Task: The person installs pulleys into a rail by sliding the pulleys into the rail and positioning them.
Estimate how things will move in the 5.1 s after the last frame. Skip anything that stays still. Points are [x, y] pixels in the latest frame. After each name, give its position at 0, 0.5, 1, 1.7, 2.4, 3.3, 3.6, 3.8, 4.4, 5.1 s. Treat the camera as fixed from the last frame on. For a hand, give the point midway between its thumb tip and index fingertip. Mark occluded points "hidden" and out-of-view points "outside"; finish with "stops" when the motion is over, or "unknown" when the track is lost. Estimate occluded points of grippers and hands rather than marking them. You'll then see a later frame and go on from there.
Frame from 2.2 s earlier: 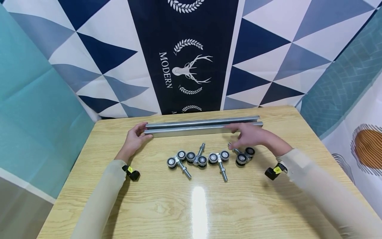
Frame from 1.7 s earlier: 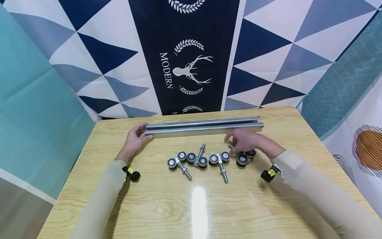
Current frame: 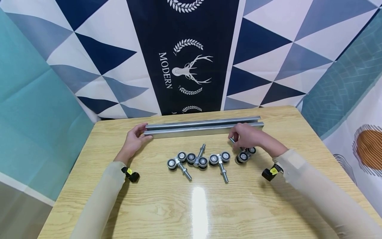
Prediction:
metal four-wheel pulley with bolt: [244, 153] [244, 151] [242, 151] [242, 150] [237, 147] stops
right hand: [238, 143] [238, 140] [239, 139] [240, 136] [246, 139] [241, 137] [240, 139] [241, 141] stops

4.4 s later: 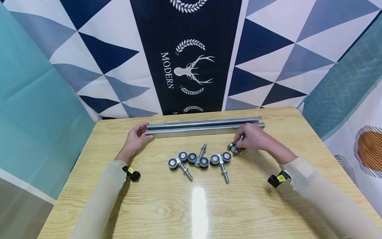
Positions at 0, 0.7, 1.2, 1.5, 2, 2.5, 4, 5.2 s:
metal four-wheel pulley with bolt: [236, 147] [236, 147] [238, 144] [239, 141] [246, 133] [252, 130] [272, 121] [271, 121]
right hand: [243, 143] [243, 143] [246, 139] [247, 136] [252, 128] [258, 123] [277, 114] [278, 115]

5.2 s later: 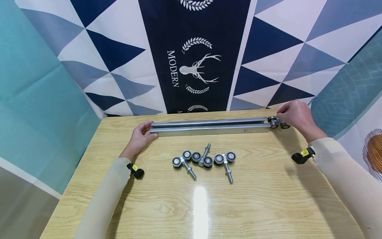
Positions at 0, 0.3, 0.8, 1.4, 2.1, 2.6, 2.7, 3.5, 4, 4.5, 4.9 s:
metal four-wheel pulley with bolt: [278, 122] [277, 125] [276, 126] [277, 125] [277, 125] [277, 125] [277, 125] [276, 124] [276, 124] [271, 124] [268, 122]
right hand: [284, 115] [281, 118] [280, 116] [284, 113] [288, 113] [288, 114] [288, 114] [286, 112] [285, 112] [280, 112] [276, 112]

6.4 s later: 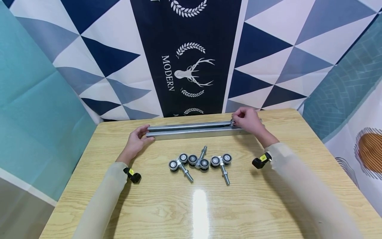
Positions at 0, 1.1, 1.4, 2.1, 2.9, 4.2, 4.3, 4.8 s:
metal four-wheel pulley with bolt: [233, 124] [197, 127] [191, 128] [191, 128] [174, 129] [158, 130] stops
right hand: [239, 117] [203, 120] [196, 121] [195, 121] [177, 122] [159, 121] [160, 120] [164, 122]

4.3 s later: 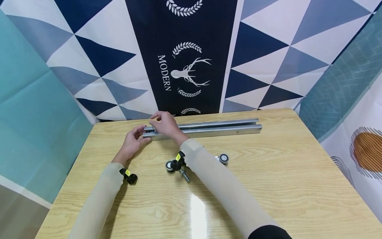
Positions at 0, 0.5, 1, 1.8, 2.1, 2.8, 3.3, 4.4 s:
right hand: [156, 120] [160, 122] [169, 124] [185, 131] [189, 135] [199, 144] [212, 153] [225, 179]

